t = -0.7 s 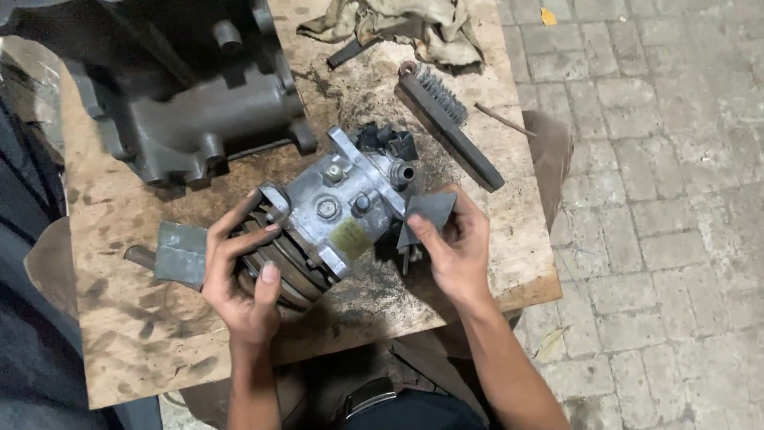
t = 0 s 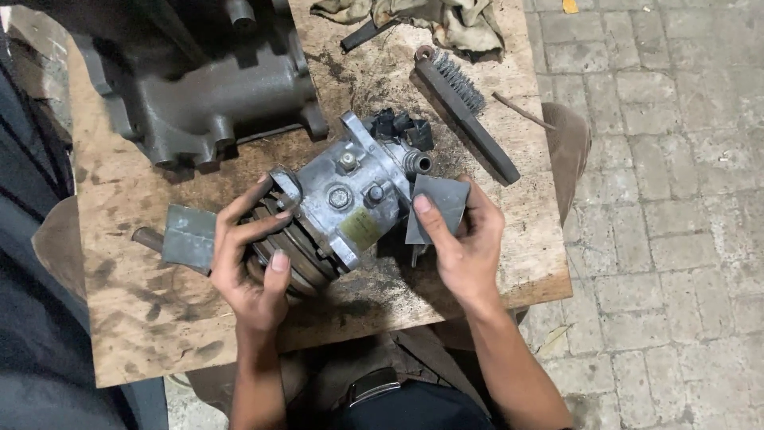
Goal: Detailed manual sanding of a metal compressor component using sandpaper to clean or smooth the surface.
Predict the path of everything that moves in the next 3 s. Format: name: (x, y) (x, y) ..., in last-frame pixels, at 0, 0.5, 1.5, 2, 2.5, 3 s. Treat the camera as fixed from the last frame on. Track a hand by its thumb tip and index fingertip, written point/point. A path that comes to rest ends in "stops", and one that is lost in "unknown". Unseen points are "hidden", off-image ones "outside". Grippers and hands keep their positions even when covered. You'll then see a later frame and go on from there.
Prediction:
folded dark gray sandpaper: (437, 208) (428, 217) (366, 267) (354, 275) (347, 259) (347, 263)
right hand: (416, 198)/(421, 200) (436, 227)/(423, 201) (346, 270)/(351, 255) (341, 279)/(340, 263) (354, 256)/(325, 245) (359, 261)/(324, 251)

